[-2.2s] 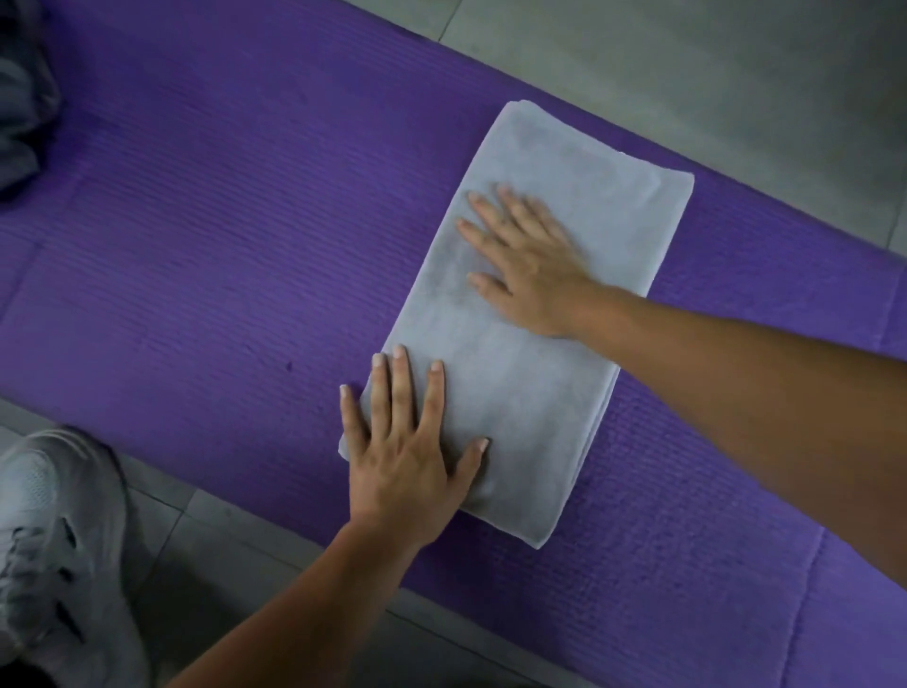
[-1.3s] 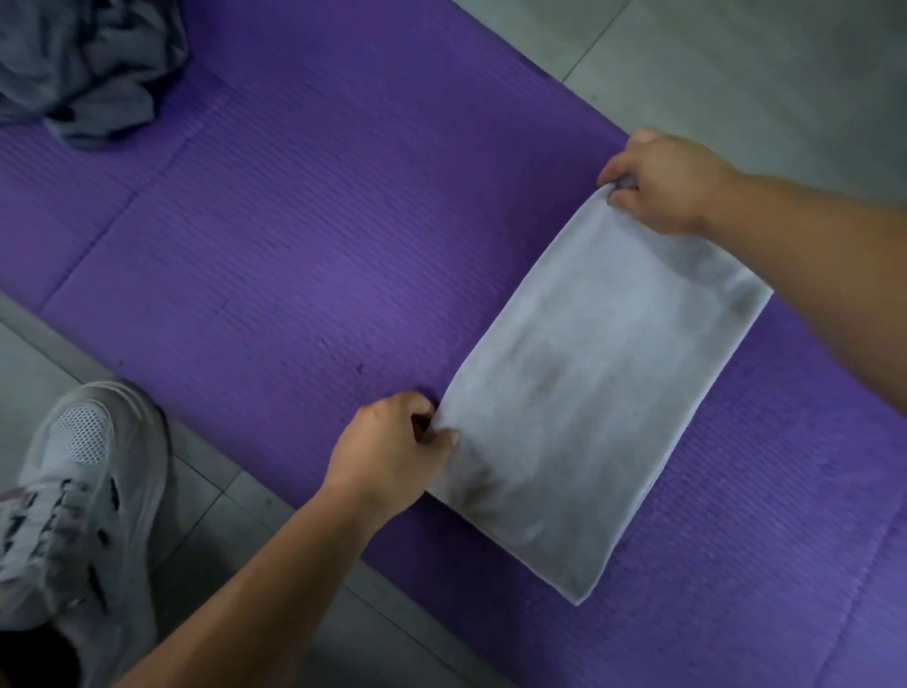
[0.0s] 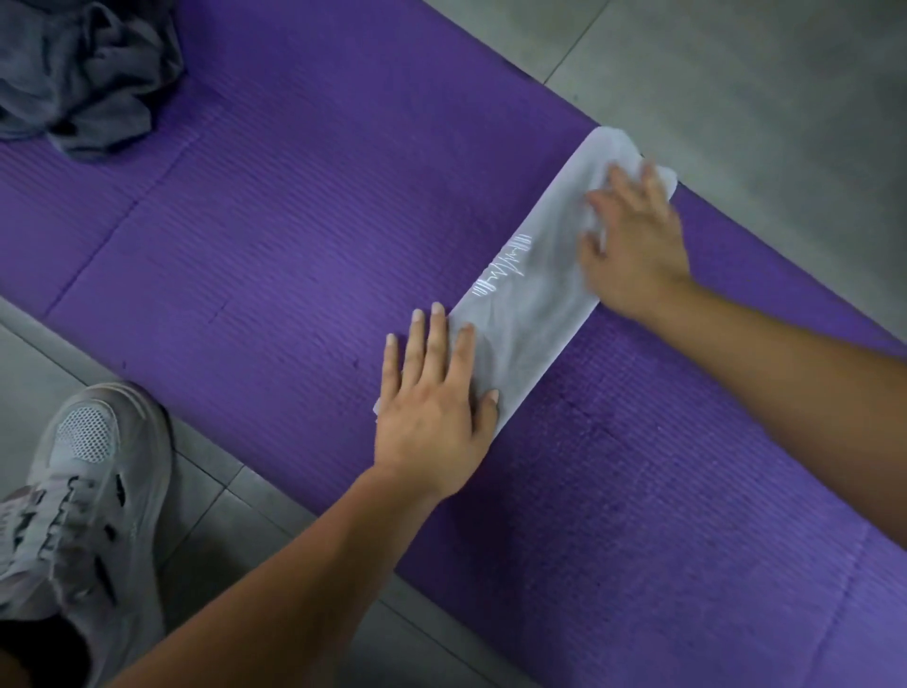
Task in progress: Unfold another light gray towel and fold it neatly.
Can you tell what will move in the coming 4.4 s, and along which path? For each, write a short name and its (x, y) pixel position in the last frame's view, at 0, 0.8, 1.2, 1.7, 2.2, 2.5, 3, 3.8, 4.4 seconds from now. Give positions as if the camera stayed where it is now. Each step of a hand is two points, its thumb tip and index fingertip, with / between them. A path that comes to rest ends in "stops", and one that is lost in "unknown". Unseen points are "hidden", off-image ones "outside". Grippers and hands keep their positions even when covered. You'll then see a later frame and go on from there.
light gray towel: (531, 301) (529, 300) (531, 300) (537, 306) (587, 306) (670, 306) (786, 372) (631, 333) (632, 330)
left hand: (486, 388)/(461, 329) (492, 416)/(439, 351) (490, 422)/(436, 356) (508, 274)/(492, 257) (604, 263)/(591, 263) (685, 270)/(652, 191) (761, 368)/(749, 298) (629, 307)/(590, 316) (607, 285)/(597, 255)
right hand: (584, 231)/(592, 199) (545, 220)/(557, 174) (570, 193)/(602, 146) (578, 321)/(593, 306) (634, 301)/(598, 298) (700, 337)/(776, 259) (851, 422)/(862, 355) (673, 305)/(718, 279) (653, 361)/(699, 318)

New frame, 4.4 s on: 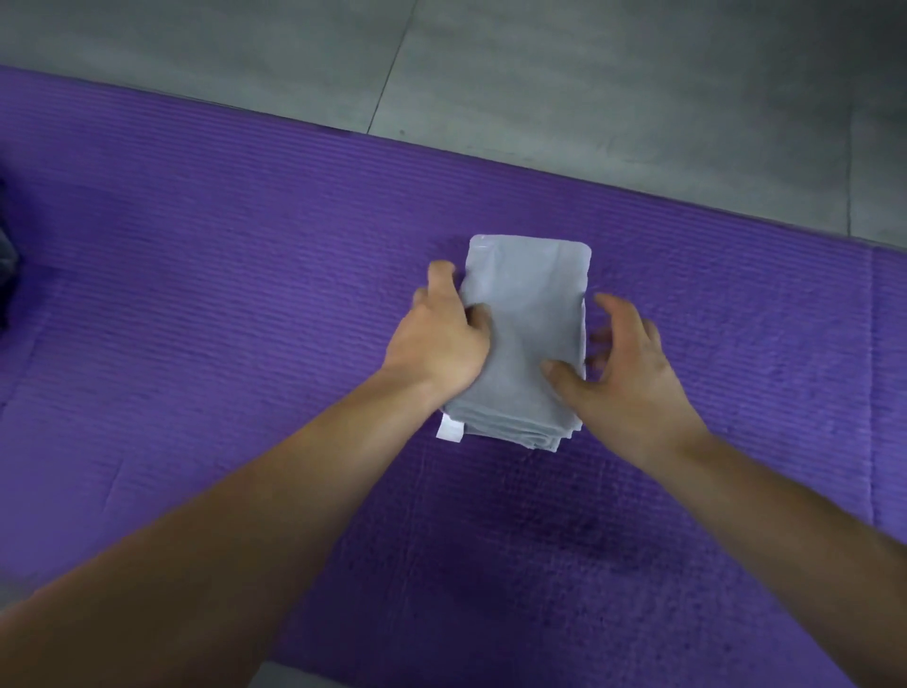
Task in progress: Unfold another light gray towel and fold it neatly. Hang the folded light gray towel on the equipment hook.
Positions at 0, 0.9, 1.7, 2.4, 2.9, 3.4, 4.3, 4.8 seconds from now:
light gray towel: (523, 338) (517, 340) (562, 249) hidden hidden hidden hidden hidden
left hand: (479, 303)/(463, 276) (524, 251)/(496, 269) (550, 189)/(531, 185) unknown
right hand: (552, 363)/(582, 300) (562, 285)/(574, 306) (633, 200)/(612, 189) unknown

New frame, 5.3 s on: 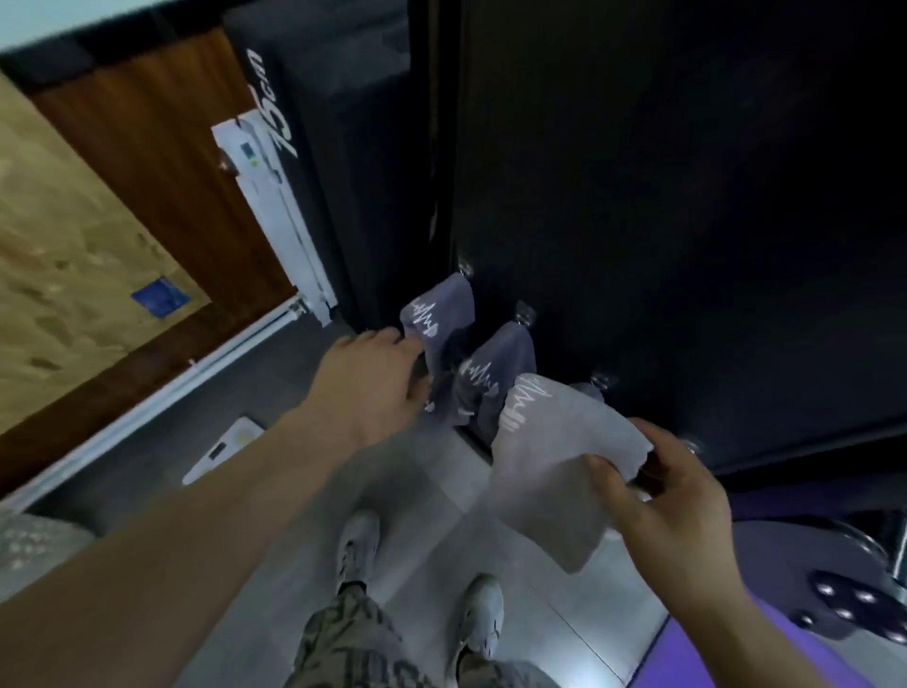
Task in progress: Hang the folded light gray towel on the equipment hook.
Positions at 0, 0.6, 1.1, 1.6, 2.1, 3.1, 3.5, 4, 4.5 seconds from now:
light gray towel: (560, 461) (469, 235) (455, 41) (478, 42) (489, 7) (508, 14) (506, 17) (491, 29) (506, 27)
left hand: (426, 375)/(417, 350) (433, 75)/(446, 116) outside outside outside outside outside outside outside
right hand: (591, 465)/(604, 431) (493, 131)/(483, 72) outside outside outside outside outside outside (479, 19)/outside

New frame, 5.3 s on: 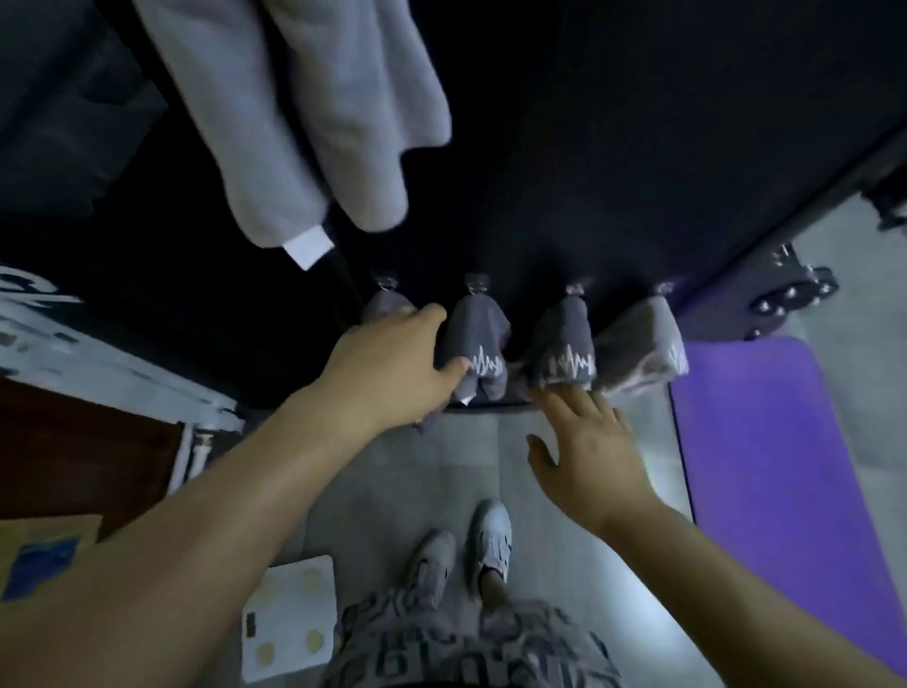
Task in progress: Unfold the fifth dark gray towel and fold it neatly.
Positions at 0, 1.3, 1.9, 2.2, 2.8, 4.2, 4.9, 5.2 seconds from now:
left hand: (468, 358)/(442, 330) outside outside outside outside outside outside outside
right hand: (532, 444)/(534, 397) outside outside outside outside outside outside outside

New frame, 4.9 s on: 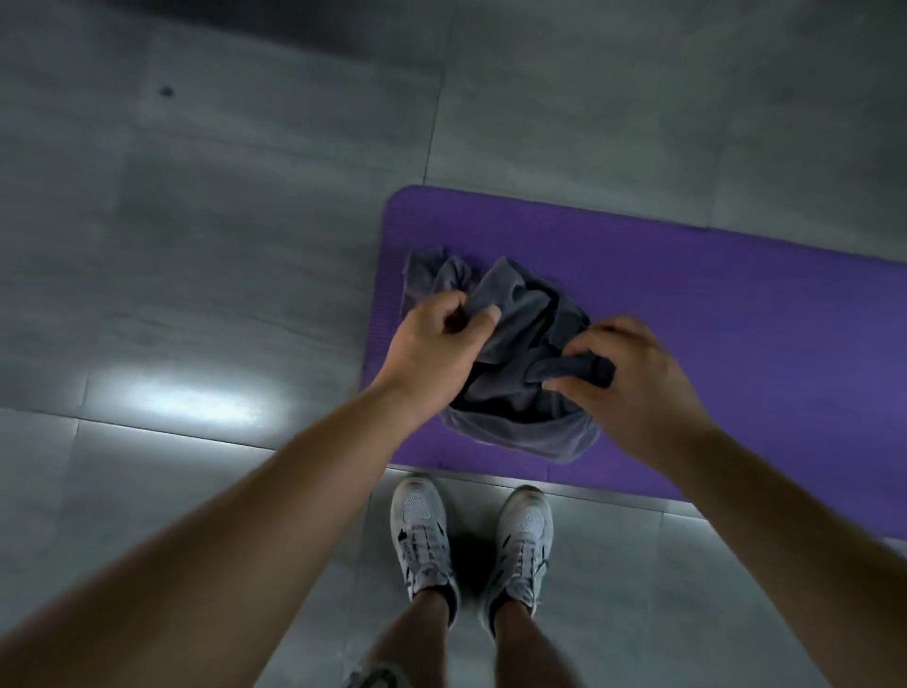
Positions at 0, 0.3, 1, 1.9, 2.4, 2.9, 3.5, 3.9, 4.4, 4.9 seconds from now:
dark gray towel: (522, 362) (733, 372) outside (866, 421) (889, 421) (868, 420) (846, 426) (822, 425) (765, 400) (755, 401)
left hand: (497, 304)/(470, 336) (777, 289)/(705, 340) outside (836, 418)/(836, 419) (890, 422)/(879, 429) (847, 417)/(799, 395) (798, 399)/(797, 398) (773, 438)/(763, 441) (661, 440)/(649, 446) (654, 450)/(651, 450)
right hand: (551, 384)/(564, 362) (806, 407)/(853, 377) outside (850, 383)/(841, 378) (874, 393)/(866, 400) (861, 391)/(856, 395) (828, 403)/(820, 401) (801, 371)/(805, 367) (731, 332)/(735, 308) (733, 310)/(744, 311)

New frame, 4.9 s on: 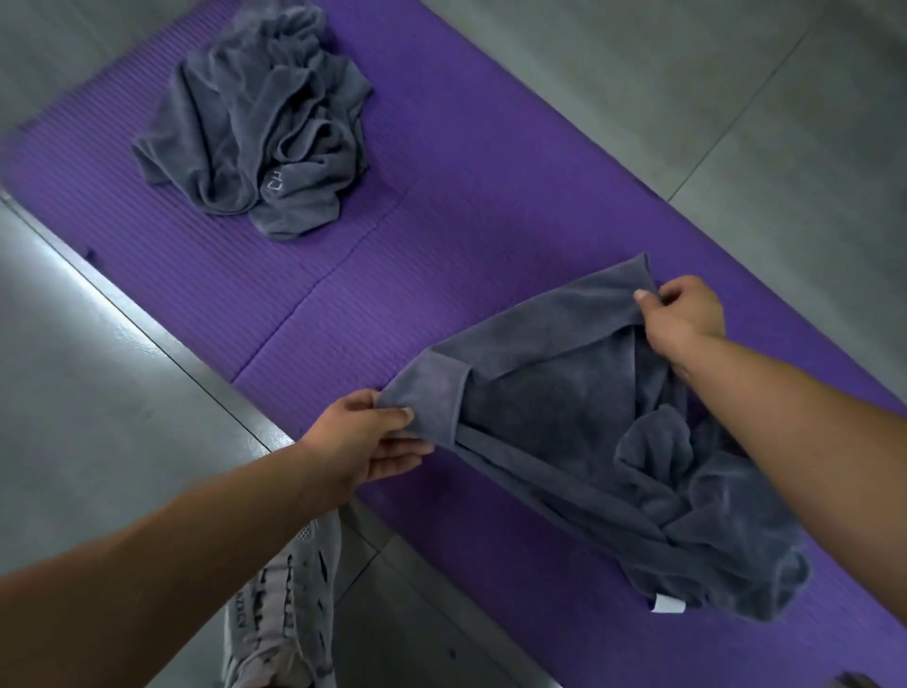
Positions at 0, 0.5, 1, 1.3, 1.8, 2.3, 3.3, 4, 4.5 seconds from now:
dark gray towel: (609, 440) (566, 359) (530, 352) (553, 366) (562, 367) (554, 349) (683, 423) (709, 431) (751, 450)
left hand: (413, 412)/(409, 412) (307, 321)/(314, 319) (340, 309)/(319, 268) (471, 301)/(479, 291) (640, 261)/(655, 240) (641, 227)/(632, 231) (797, 375)/(803, 371) (788, 393)/(798, 377) (881, 410)/(881, 408)
right hand: (641, 288)/(655, 299) (586, 145)/(585, 142) (534, 185)/(564, 161) (603, 264)/(618, 277) (670, 262)/(674, 271) (657, 302)/(657, 331) (845, 436)/(831, 441) outside outside

